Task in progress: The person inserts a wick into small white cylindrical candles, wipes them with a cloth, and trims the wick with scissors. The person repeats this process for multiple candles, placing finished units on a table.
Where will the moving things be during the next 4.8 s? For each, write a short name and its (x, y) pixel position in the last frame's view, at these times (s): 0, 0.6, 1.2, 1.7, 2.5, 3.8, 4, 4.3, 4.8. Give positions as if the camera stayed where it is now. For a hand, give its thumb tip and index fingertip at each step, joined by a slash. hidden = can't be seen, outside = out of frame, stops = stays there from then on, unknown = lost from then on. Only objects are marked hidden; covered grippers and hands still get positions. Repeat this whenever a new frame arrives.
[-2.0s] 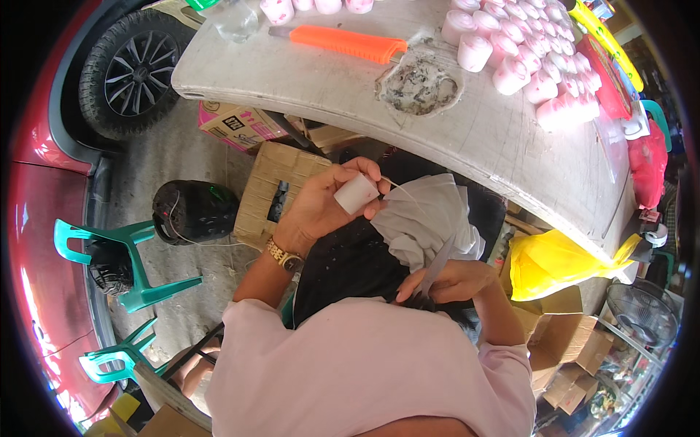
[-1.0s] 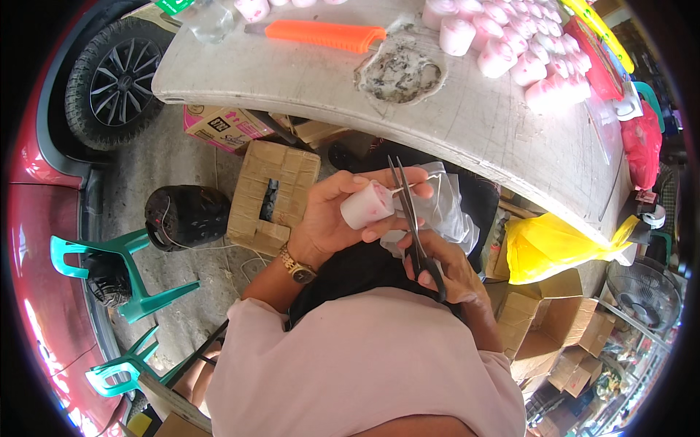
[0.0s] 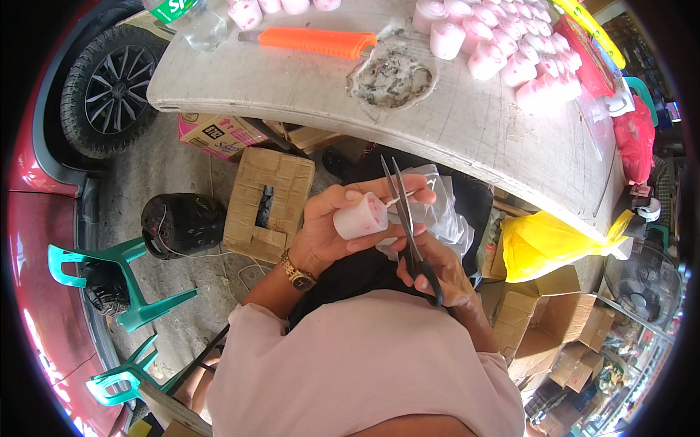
small white-pink candle: (360, 216) (360, 219) (400, 235) (452, 142) outside stops
black-handled scissors: (410, 238) (522, 190) (562, 154) stops
white wick string: (420, 189) (412, 204) (454, 241) (466, 215) (493, 222) (456, 244) (418, 262) (467, 205) (464, 205)
left hand: (355, 194)/(420, 178) (350, 199)/(408, 193) (413, 222)/(452, 224) (447, 163)/(481, 122) (479, 224)/(487, 204) (470, 210)/(470, 209) (464, 209)/(464, 212) (459, 207)/(461, 201) (452, 199)/(454, 195)
right hand: (409, 283)/(394, 243) (538, 226)/(546, 195) (503, 228)/(499, 193) (469, 223)/(468, 218) (504, 210)/(511, 204) (474, 214)/(491, 208) (476, 212)/(487, 210) (474, 206)/(478, 199) (469, 208)/(479, 203)

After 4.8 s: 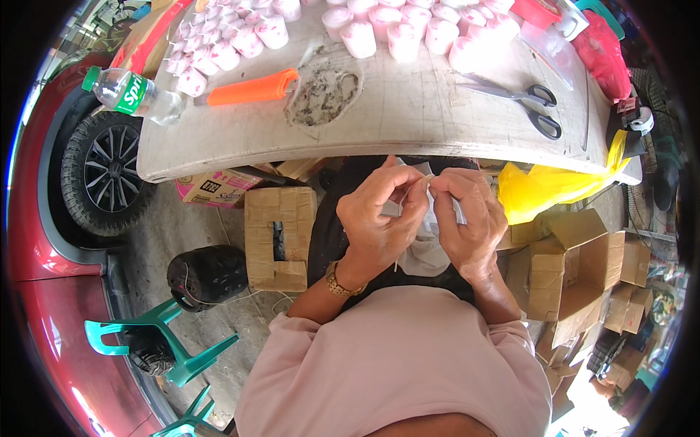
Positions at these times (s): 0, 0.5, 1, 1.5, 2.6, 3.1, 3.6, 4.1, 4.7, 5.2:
small white-pink candle: (359, 39) (359, 39) (359, 39) (359, 39) (359, 39) (365, 38) (403, 133) (402, 139) (401, 141) (389, 137)
white wick string: (429, 186) (437, 194) (452, 185) (439, 200) (439, 189) (457, 179) (437, 154) (433, 155) (427, 154) (424, 153)
left hand: (416, 184)/(416, 179) (423, 200)/(427, 196) (412, 207)/(445, 185) (412, 197)/(419, 194) (430, 177)/(396, 170) (378, 49)/(355, 27) (365, 121)/(395, 100) (380, 142)/(385, 103) (389, 152)/(377, 108) (380, 148)/(364, 105)
right hand: (437, 186)/(440, 178) (437, 190)/(444, 185) (466, 188)/(464, 183) (448, 207)/(454, 190) (431, 197)/(428, 185) (463, 182)/(466, 174) (443, 168)/(450, 152) (438, 162)/(444, 153) (439, 161)/(436, 150) (428, 166)/(431, 149)

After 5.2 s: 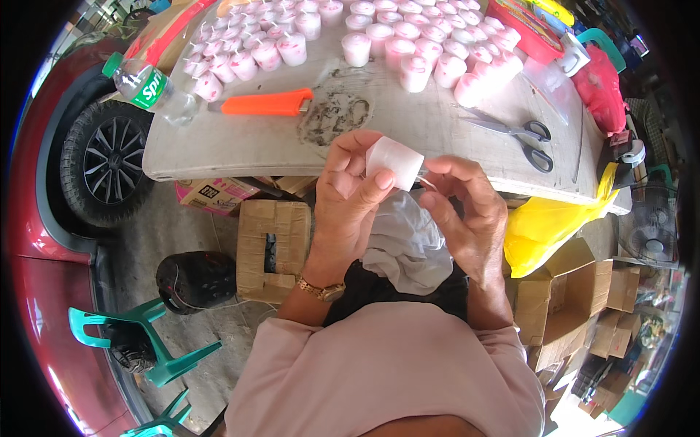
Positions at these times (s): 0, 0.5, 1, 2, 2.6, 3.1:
small white-pink candle: (395, 164) (402, 168) (401, 211) (367, 229) (429, 202) (403, 205)
white wick string: (424, 180) (370, 156) (405, 171) hidden hidden (373, 177)
left hand: (387, 173)/(374, 132) (406, 186)/(389, 135) (400, 214)/(412, 136) (356, 235)/(388, 202) (438, 215)/(426, 173) (423, 211)/(405, 177)
right hand: (427, 192)/(431, 178) (433, 190)/(437, 183) (434, 184)/(440, 174) (444, 205)/(440, 201) (449, 222)/(444, 215) (420, 224)/(419, 217)

